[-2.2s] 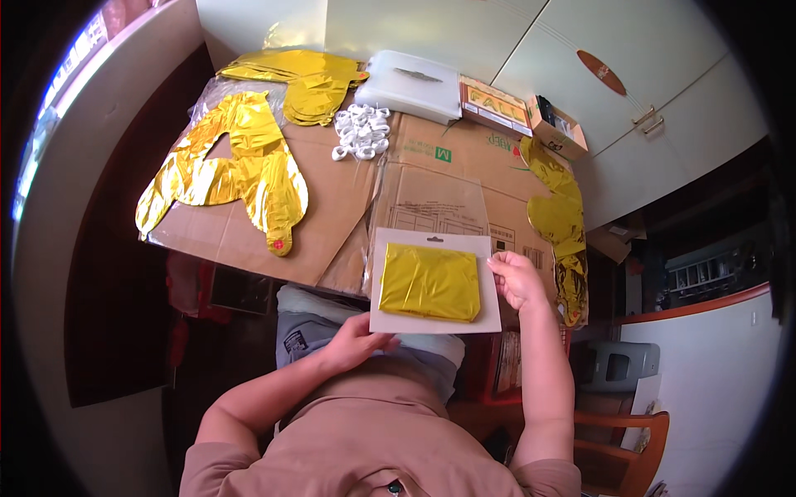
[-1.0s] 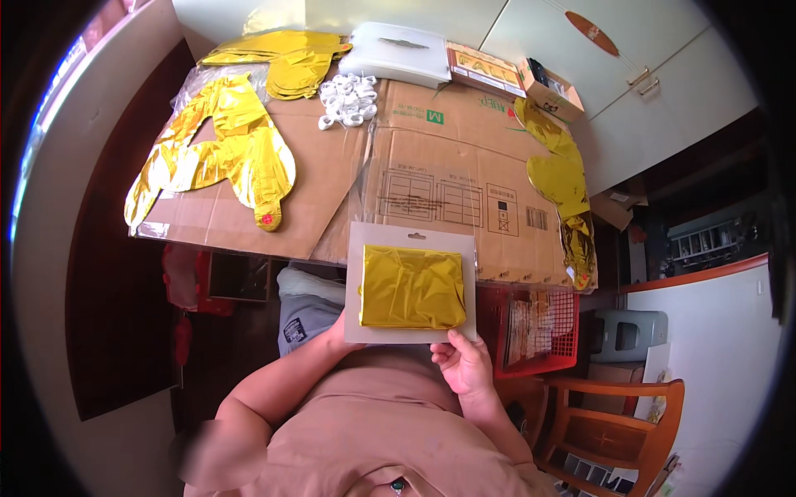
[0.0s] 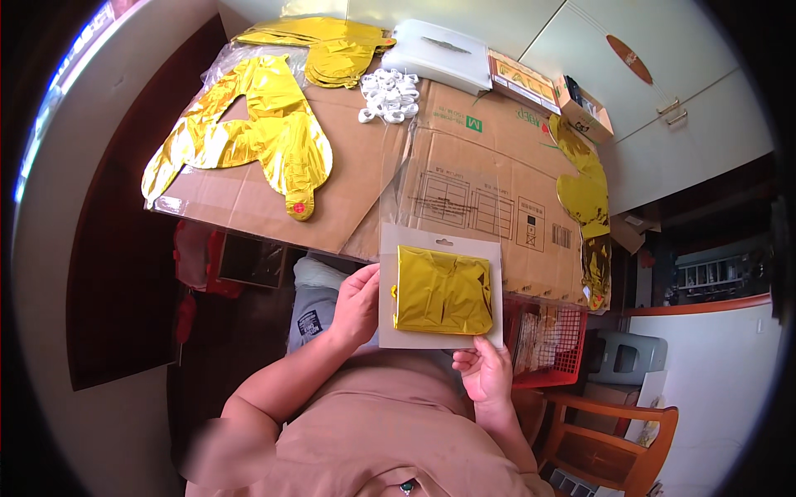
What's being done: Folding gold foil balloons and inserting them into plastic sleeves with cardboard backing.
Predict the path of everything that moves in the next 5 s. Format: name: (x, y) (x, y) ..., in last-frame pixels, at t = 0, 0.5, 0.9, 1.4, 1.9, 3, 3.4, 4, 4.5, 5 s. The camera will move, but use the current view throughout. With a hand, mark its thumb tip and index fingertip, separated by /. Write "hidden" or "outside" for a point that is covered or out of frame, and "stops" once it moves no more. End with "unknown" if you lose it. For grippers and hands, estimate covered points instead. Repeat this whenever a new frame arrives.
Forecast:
plastic sleeve with folded gold balloon and backing card: (442, 288) (436, 289) (437, 278) (440, 272) (445, 253) (447, 242) (446, 239) (447, 235) (446, 232) (447, 215)
left hand: (380, 270)/(396, 267) (400, 274)/(417, 269) (410, 296)/(417, 281) (417, 304)/(421, 289) (425, 298)/(428, 286) (431, 303)/(437, 305) (431, 296)/(436, 302) (454, 282)/(457, 218) (452, 286)/(459, 223) (444, 263)/(451, 197)
right hand: (482, 335)/(472, 330) (478, 333)/(467, 327) (475, 324)/(466, 316) (457, 326)/(444, 326) (463, 304)/(454, 304) (473, 296)/(464, 305) (469, 300)/(486, 257) (469, 291)/(473, 270) (477, 289)/(489, 267) (489, 270)/(499, 249)

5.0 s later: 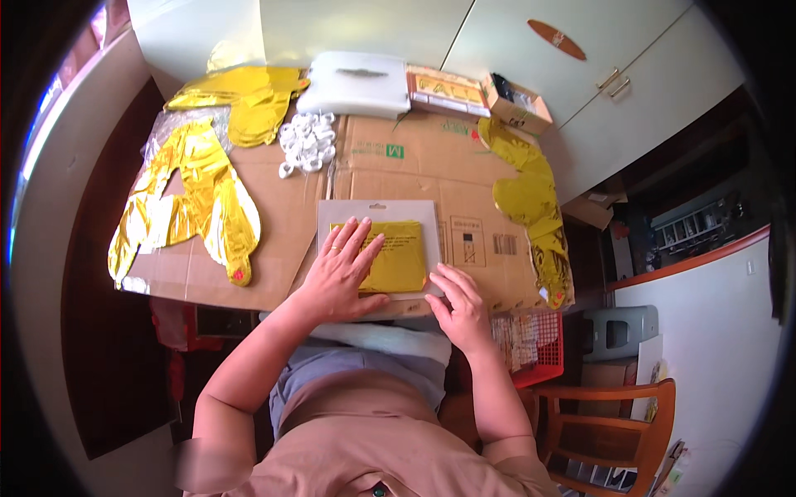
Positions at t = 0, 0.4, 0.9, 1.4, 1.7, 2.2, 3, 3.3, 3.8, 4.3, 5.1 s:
plastic sleeve with folded gold balloon and backing card: (378, 252) (390, 220) (389, 227) stops
left hand: (384, 298)/(378, 234) (390, 270)/(399, 228) (388, 280)/(396, 252) (389, 272)/(397, 246) (387, 274)/(395, 248) (382, 272)/(391, 260) (394, 269)/(397, 262) (394, 268)/(396, 262) (394, 269)/(397, 263) (394, 271)/(396, 264) (389, 212)/(384, 179)
right hand: (431, 296)/(436, 275) (508, 158)/(508, 159) (527, 111)/(529, 111) (524, 108)/(523, 106) (522, 103)/(523, 100) (523, 177)/(520, 162) (439, 280)/(446, 266) (443, 295)/(448, 270) (451, 279)/(455, 269) (446, 273)/(447, 267) (454, 298)/(466, 278)

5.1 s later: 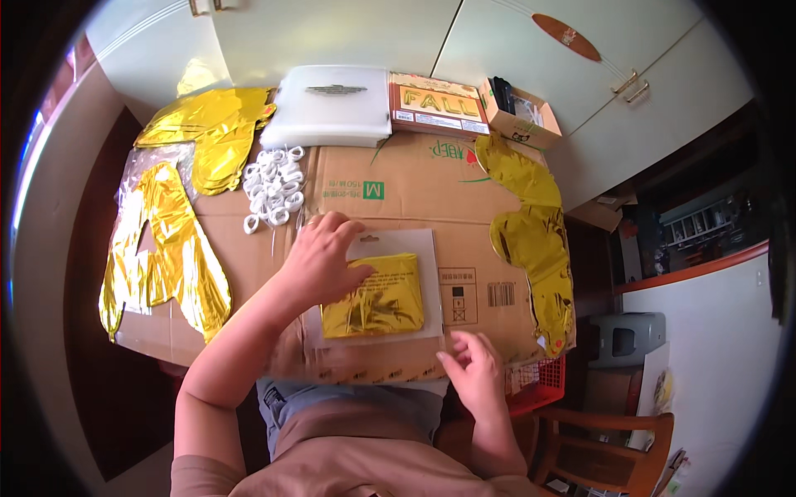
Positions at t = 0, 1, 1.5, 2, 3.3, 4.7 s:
plastic sleeve with folded gold balloon and backing card: (372, 290) (370, 342) (361, 359) (351, 374) (357, 336) (361, 342)
left hand: (368, 269)/(361, 229) (355, 334)/(358, 299) (351, 351)/(350, 327) (336, 364)/(331, 347) (359, 388)/(363, 353) (361, 373)/(360, 363)
right hand: (442, 356)/(456, 334) (433, 387)/(442, 379) (417, 403)/(424, 387) (406, 413)/(419, 400) (425, 371)/(441, 350) (405, 370)/(401, 372)

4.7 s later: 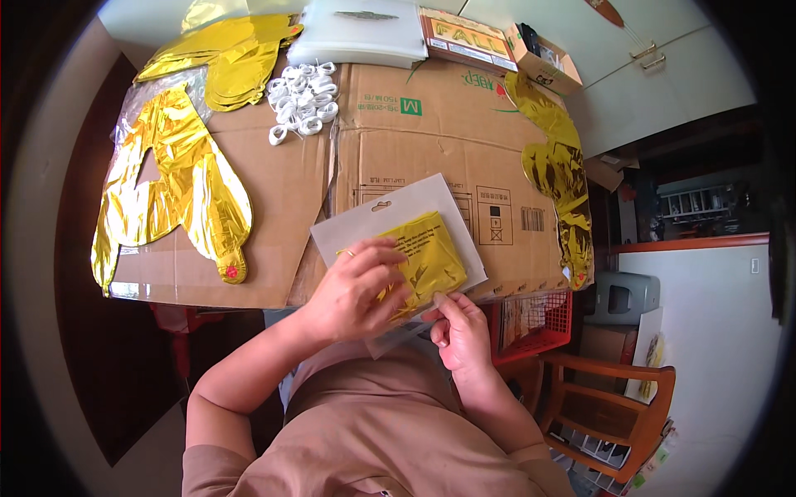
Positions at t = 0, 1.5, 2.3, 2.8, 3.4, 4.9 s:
left hand: (402, 293)/(403, 280) (396, 230)/(393, 200) (393, 224)/(392, 205) (391, 224)/(391, 208) (392, 229)/(395, 213) (394, 299)/(379, 229)
right hand: (442, 293)/(436, 296) (437, 302)/(426, 296) (424, 314)/(426, 291) (441, 304)/(452, 287) (456, 279)/(457, 281) (445, 273)/(450, 248)

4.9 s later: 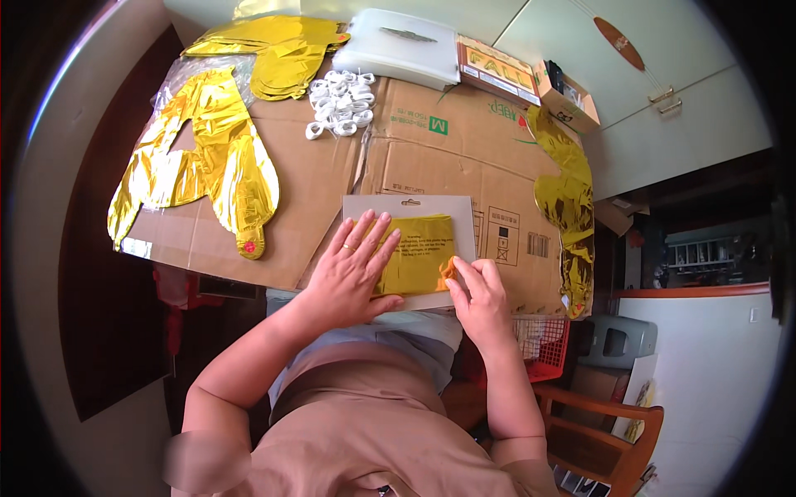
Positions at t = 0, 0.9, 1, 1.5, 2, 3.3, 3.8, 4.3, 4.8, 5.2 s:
left hand: (399, 301)/(394, 232) (414, 297)/(434, 271) stops
right hand: (450, 283)/(458, 260) (470, 314)/(477, 303) (469, 314)/(477, 302) (470, 311)/(475, 310) (468, 341)/(475, 338) (451, 390)/(455, 387) (462, 312)/(468, 308) (443, 359)/(446, 360) (496, 341)/(493, 345) (492, 337)/(503, 328)

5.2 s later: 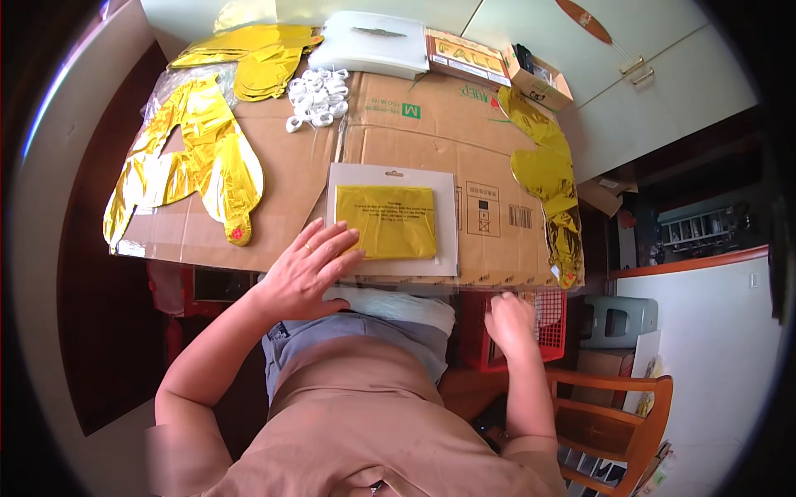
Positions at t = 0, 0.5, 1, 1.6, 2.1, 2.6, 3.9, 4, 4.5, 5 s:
plastic sleeve with folded gold balloon and backing card: (392, 222) (391, 225) (393, 225) (396, 222) (393, 262) (416, 242) (396, 218) (393, 225) (384, 239) (606, 247)
left hand: (345, 300)/(363, 252) (343, 282)/(350, 268) (329, 261)/(324, 231) (399, 294)/(402, 233) (341, 297)/(361, 272) (330, 293)/(315, 210) (342, 189)/(349, 173) (337, 181)/(351, 184) (340, 184)/(354, 203) (355, 197)/(374, 192)
right hand: (486, 315)/(496, 305) (445, 284)/(448, 273) (445, 276)/(465, 259) (411, 248)/(426, 208) (442, 300)/(463, 259) (494, 270)/(489, 260) (467, 215)/(457, 214) (463, 221)/(450, 216) (477, 239)/(463, 227) (631, 287)/(627, 277)

